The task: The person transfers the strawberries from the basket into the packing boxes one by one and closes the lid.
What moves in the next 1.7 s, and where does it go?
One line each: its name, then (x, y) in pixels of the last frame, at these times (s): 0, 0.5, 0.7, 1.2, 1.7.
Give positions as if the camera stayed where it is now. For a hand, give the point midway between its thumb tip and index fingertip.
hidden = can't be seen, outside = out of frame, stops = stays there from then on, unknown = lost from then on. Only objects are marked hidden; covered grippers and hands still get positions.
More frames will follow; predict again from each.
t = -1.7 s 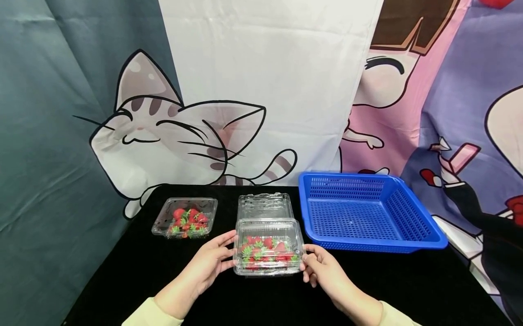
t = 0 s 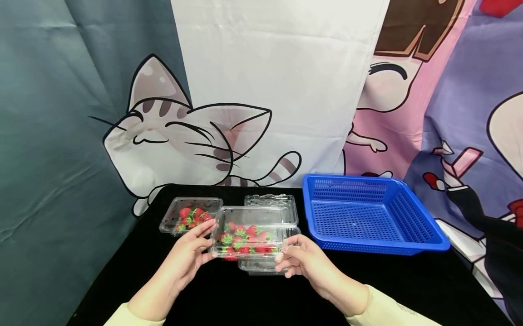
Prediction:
closed clear plastic box of strawberries: (249, 234) (205, 245) (194, 252) (186, 264) (188, 263)
left hand: (212, 231) (167, 243) (155, 250) (148, 264) (150, 263)
right hand: (282, 248) (239, 263) (227, 270) (215, 287) (215, 284)

